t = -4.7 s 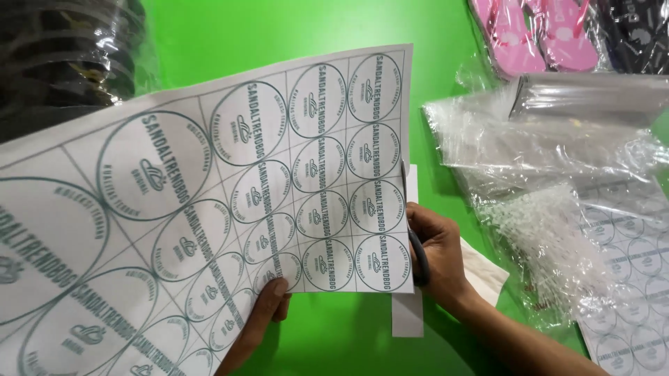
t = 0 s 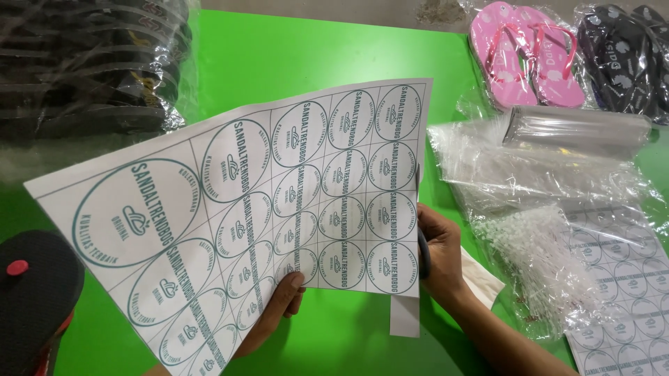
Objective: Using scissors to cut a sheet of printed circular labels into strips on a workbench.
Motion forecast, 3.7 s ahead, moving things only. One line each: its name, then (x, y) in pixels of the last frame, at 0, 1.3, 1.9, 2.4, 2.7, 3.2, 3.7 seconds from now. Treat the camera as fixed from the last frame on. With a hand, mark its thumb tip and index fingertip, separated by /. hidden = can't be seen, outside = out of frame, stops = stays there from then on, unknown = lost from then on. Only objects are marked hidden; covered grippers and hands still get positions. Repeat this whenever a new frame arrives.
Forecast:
left hand: (305, 286)/(285, 307) (291, 274)/(293, 293) (267, 253)/(282, 272) (273, 262)/(277, 281) (284, 272)/(278, 290) (296, 338)/(287, 361) unknown
right hand: (387, 230)/(385, 219) (383, 225)/(391, 233) (389, 219)/(391, 226) (395, 223)/(389, 221) (395, 225)/(390, 221) (392, 214)/(393, 223) (396, 211)/(395, 221)

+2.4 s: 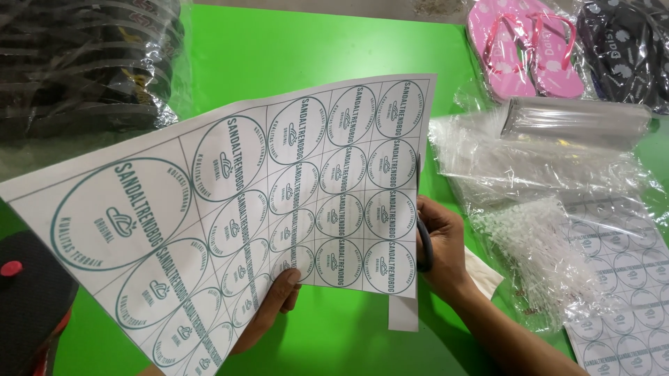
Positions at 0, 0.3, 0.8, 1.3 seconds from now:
left hand: (271, 260)/(276, 280) (282, 270)/(277, 288) (296, 335)/(287, 358) unknown

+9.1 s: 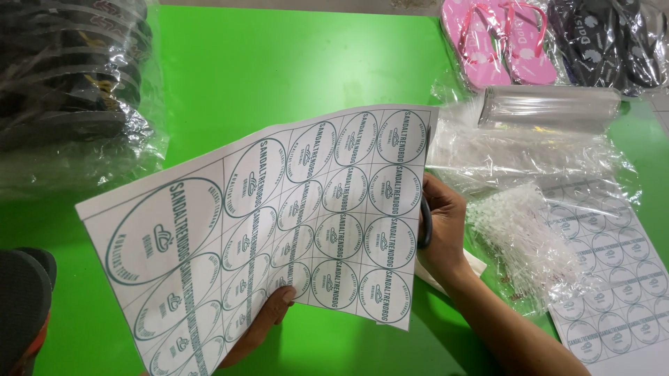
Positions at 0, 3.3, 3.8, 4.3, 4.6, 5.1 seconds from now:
sheet of printed circular labels: hidden hidden (291, 234) (158, 174) (177, 178) (201, 168)
black-handled scissors: (425, 204) (433, 199) (434, 129) (400, 204) (426, 190) (453, 182)
right hand: (400, 196)/(395, 188) (406, 188)/(401, 178) (407, 199)/(408, 208) (376, 206)/(375, 210) (397, 189)/(395, 182) (417, 175)/(428, 167)

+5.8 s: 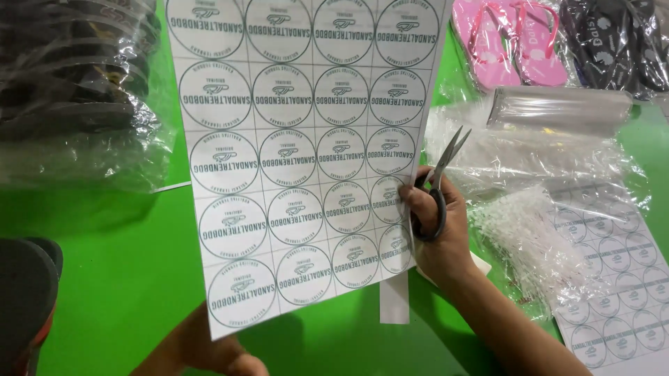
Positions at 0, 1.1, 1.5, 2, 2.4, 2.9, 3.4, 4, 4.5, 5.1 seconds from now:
sheet of printed circular labels: (308, 141) (218, 113) (160, 126) (175, 154) (192, 158) (212, 131) (211, 129) (204, 129) (199, 119) (193, 118)
black-handled scissors: (435, 186) (367, 257) (340, 285) (344, 265) (345, 260) (366, 238) (365, 237) (359, 236) (353, 214) (354, 219)
left hand: (276, 327)/(281, 255) (273, 225)/(304, 227) (253, 209)/(276, 206) (258, 236)/(283, 230) (277, 248)/(299, 241) (303, 225)/(324, 222) (303, 230)/(323, 225) (297, 219)/(318, 218) (284, 188)/(297, 183) (282, 194)/(299, 196)

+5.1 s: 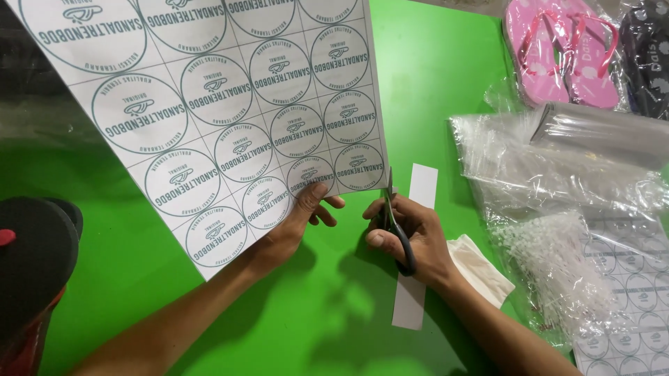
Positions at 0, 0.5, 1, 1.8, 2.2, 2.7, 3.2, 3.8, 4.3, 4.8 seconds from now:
sheet of printed circular labels: (240, 89) (247, 98) (248, 96) (248, 95) (247, 95) (247, 92) (245, 92) (247, 100) (254, 99) (252, 97)
left hand: (322, 184)/(337, 189) (322, 187)/(340, 195) (321, 186)/(340, 193) (321, 188)/(336, 198) (322, 189)/(337, 199) (322, 187)/(335, 201) (321, 189)/(332, 206) (327, 194)/(337, 214) (331, 202)/(339, 221) (330, 201)/(338, 219)
right hand: (368, 234)/(369, 213) (371, 233)/(371, 213) (371, 232)/(371, 214) (370, 229)/(370, 218) (369, 228)/(371, 219) (368, 228)/(372, 221) (367, 226)/(373, 223) (373, 232)/(377, 229) stops

